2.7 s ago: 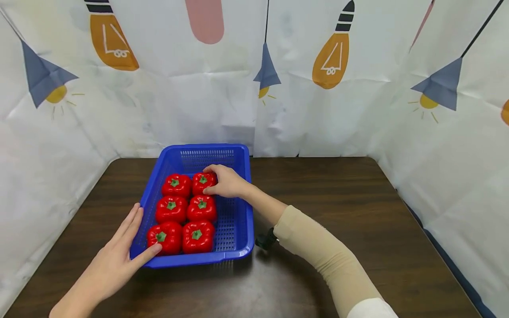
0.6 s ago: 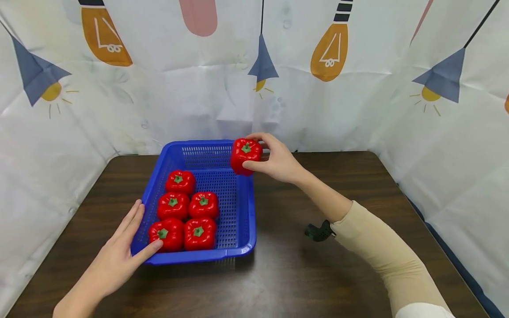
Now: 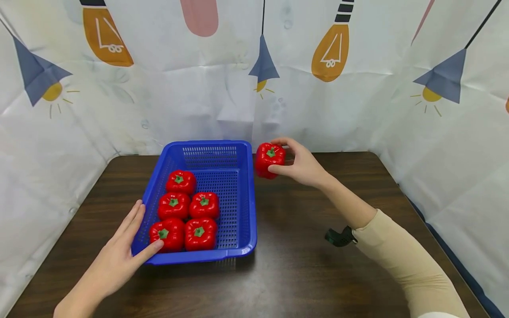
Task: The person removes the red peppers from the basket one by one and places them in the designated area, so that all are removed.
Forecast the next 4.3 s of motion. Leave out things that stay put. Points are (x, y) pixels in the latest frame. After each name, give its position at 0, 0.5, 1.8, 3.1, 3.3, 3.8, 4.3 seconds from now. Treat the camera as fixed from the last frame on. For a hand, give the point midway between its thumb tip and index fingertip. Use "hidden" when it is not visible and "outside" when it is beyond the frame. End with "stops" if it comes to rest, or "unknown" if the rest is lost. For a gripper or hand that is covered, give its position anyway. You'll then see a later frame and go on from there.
red bell pepper: (270, 160) (276, 168) (276, 180) stops
right hand: (262, 156) (270, 165) (269, 177) (240, 176) (229, 184) (210, 193) (197, 201)

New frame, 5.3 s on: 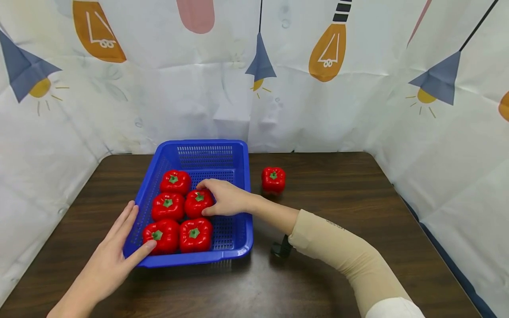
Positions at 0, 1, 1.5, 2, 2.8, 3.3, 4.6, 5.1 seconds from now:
red bell pepper: (199, 203) (201, 195) (211, 184) (237, 167) (264, 162) (267, 168) (268, 174) (282, 168)
right hand: (190, 202) (190, 194) (200, 182) (226, 165) (254, 159) (259, 164) (260, 171) (275, 166)

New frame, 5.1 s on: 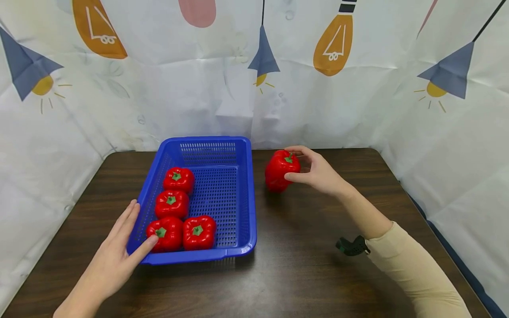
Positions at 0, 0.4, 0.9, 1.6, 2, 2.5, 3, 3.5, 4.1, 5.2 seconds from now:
red bell pepper: (285, 166) (302, 168) (305, 174) stops
right hand: (278, 163) (296, 163) (299, 170) (294, 174) (298, 164) (274, 162) (251, 177) (243, 182) (234, 187) (206, 210)

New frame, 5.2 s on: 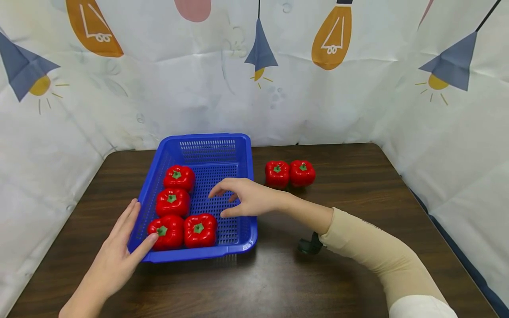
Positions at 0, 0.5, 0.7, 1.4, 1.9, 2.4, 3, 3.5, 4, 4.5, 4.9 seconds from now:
red bell pepper: (200, 231) (200, 231) (200, 231) (200, 231) (201, 231) (206, 229) (207, 228) (206, 220) (206, 218) (212, 203) (229, 186)
right hand: (206, 208) (199, 211) (197, 211) (194, 222) (194, 229) (197, 227) (198, 228) (195, 220) (196, 216) (201, 201) (219, 185)

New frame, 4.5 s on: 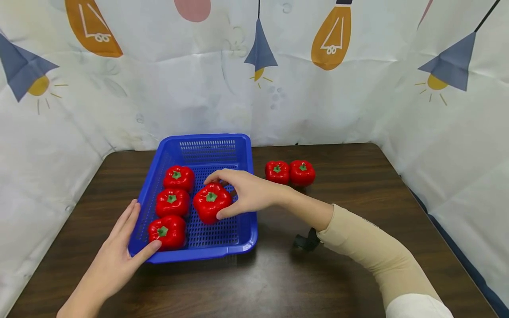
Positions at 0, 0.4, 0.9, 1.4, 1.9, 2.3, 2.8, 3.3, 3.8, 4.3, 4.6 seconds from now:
red bell pepper: (212, 203) (230, 186) (244, 180) (249, 180) (255, 180) (258, 178) (264, 176) (270, 174) (278, 172) (291, 169) (311, 159)
right hand: (201, 202) (219, 185) (234, 177) (240, 178) (246, 177) (250, 176) (256, 173) (262, 170) (270, 169) (286, 165) (308, 154)

